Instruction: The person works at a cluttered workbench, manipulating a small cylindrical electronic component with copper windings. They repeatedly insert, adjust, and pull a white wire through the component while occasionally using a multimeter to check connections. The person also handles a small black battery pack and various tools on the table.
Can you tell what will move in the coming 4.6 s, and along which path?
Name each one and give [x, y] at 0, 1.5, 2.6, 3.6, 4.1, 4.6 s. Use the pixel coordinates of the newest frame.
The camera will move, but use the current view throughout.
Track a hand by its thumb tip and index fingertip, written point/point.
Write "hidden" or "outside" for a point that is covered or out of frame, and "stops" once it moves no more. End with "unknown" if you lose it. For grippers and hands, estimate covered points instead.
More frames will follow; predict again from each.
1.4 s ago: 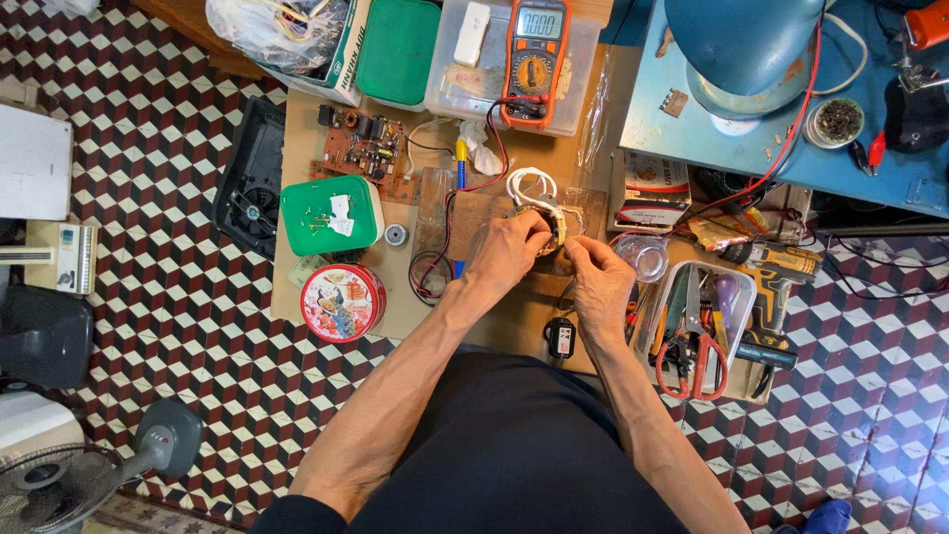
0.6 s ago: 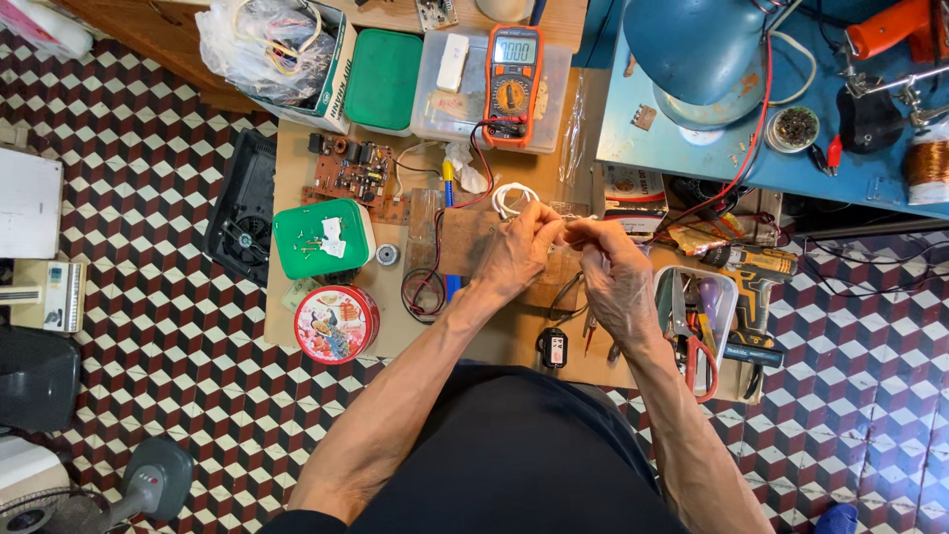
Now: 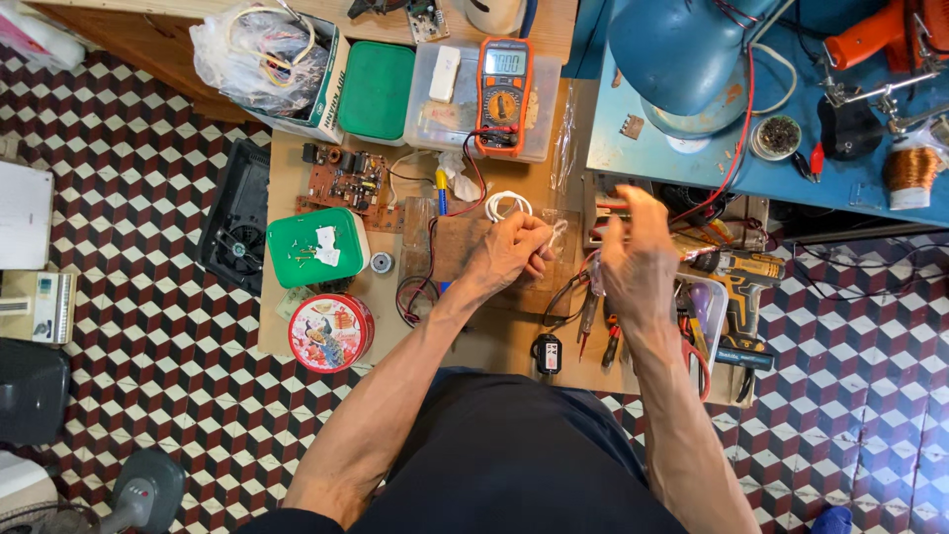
thin white lacing string: [556, 233] [569, 255] [561, 258] [564, 235] [565, 256] [566, 243]
left hand: [546, 229]/[548, 236] [543, 270]/[539, 253] stops
right hand: [617, 215]/[623, 186] [598, 247]/[589, 252] [564, 267]/[568, 253] [567, 253]/[568, 246] [571, 259]/[577, 261] [571, 252]/[573, 255]

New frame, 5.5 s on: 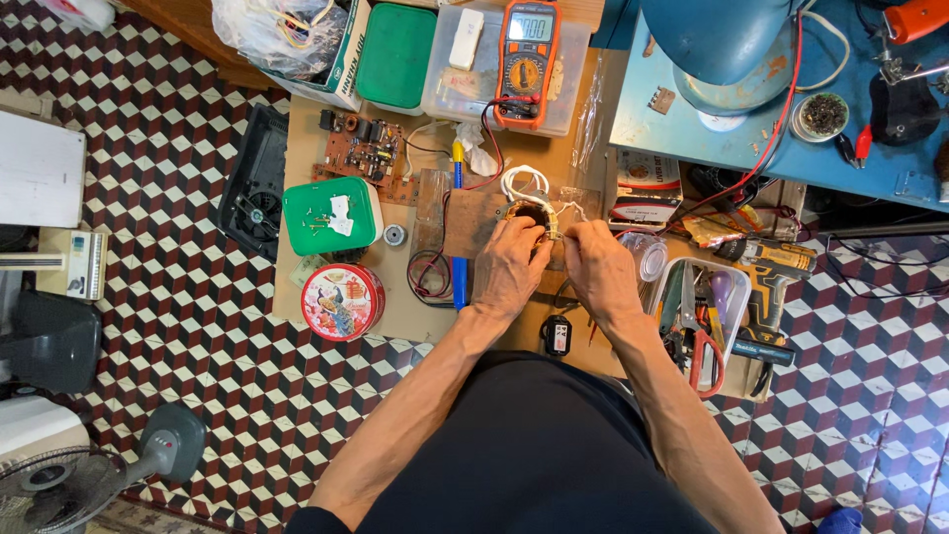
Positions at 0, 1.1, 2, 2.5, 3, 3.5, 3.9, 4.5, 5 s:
thin white lacing string: [571, 212] [563, 227] [563, 231] [567, 226] [578, 221] [585, 219] [590, 224] [594, 220] [581, 227]
left hand: [547, 246]/[539, 228] [545, 245]/[537, 226] [545, 245]/[537, 228] [551, 245]/[541, 227] [558, 230]/[555, 225] [565, 223]/[564, 216] [581, 211]/[580, 206] [588, 204]/[587, 201] [582, 202]/[584, 198]
right hand: [567, 239]/[573, 237] [560, 241]/[565, 237] [571, 230]/[577, 229] [575, 229]/[580, 221] [593, 242]/[595, 216] [608, 234]/[601, 215] [617, 221]/[606, 204] [631, 202]/[622, 187] [587, 263]/[589, 254]

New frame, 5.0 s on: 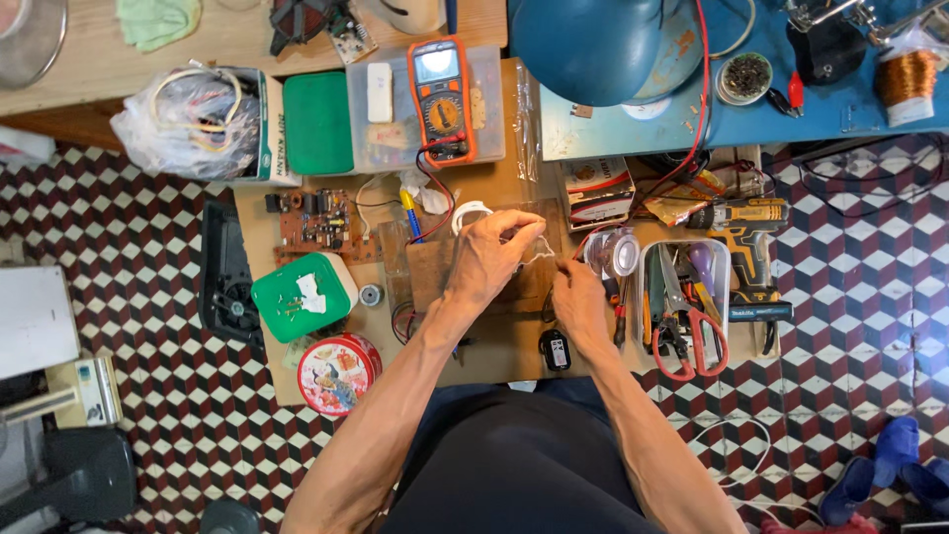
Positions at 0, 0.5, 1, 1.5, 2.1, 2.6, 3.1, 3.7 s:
thin white lacing string: [541, 251] [530, 237] [511, 246] [515, 212] [503, 240] [502, 246] hidden hidden
left hand: [535, 227]/[536, 221] [525, 226]/[527, 221] [518, 228]/[521, 225] [515, 223]/[518, 219] [510, 220]/[516, 218] [513, 218]/[518, 213] [543, 241]/[554, 229] [559, 227]/[557, 235]
right hand: [562, 267]/[561, 256] [544, 259]/[566, 235] [545, 251]/[557, 245] [562, 232]/[568, 237] [563, 232]/[568, 245] [555, 233]/[552, 237] [561, 251]/[553, 252] [595, 278]/[588, 278]

